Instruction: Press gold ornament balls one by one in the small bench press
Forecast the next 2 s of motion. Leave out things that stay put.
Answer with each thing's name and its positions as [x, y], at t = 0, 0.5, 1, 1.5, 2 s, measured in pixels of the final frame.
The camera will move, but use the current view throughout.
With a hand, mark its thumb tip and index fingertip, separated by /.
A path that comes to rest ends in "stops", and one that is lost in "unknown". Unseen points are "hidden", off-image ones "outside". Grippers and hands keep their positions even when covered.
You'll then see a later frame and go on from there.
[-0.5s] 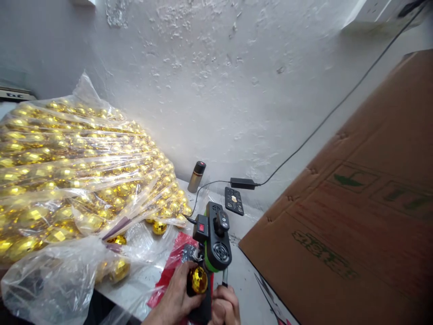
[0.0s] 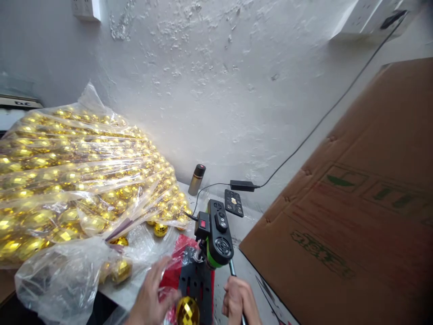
gold ornament ball: [160, 228] [161, 229] [181, 272] [179, 273] [192, 277]
left hand: [174, 286]/[170, 258] [166, 229]/[161, 224] [187, 269]/[181, 258] [186, 278]/[180, 261] [193, 291]/[193, 266]

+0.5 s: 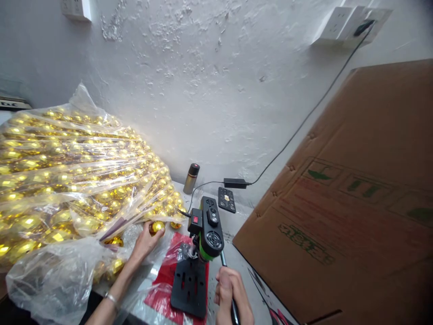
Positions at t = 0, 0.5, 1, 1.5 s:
gold ornament ball: [156, 227] [177, 267] [175, 269] [188, 273]
left hand: [162, 227]/[157, 223] [182, 265]/[177, 255] [181, 273]/[176, 258] [188, 286]/[189, 262]

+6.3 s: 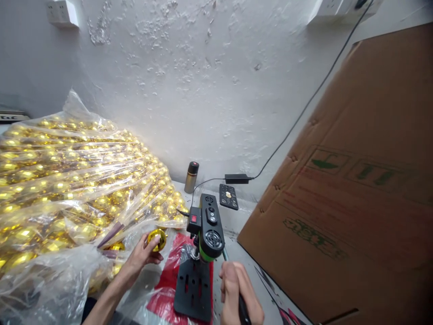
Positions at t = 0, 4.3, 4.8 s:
left hand: [160, 234]/[159, 234] [158, 235]/[159, 232] [174, 236]/[173, 230]

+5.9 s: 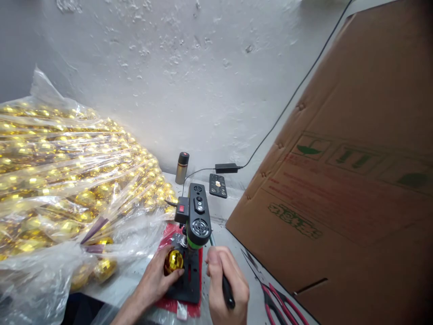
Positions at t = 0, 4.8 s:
left hand: [179, 269]/[176, 247] [165, 235]/[167, 234]

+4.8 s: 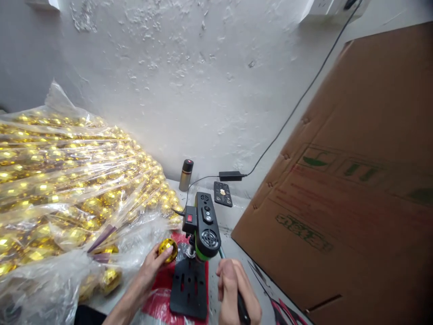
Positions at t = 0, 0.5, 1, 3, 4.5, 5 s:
gold ornament ball: [167, 250] [185, 273] [189, 277] [192, 278] [184, 310] hidden
metal press lever with black grip: hidden [234, 295] [234, 298] [222, 288] hidden hidden
left hand: [171, 245]/[172, 243] [190, 281]/[182, 261] [192, 291]/[189, 268] [194, 291]/[192, 268] [182, 317]/[182, 288] unknown

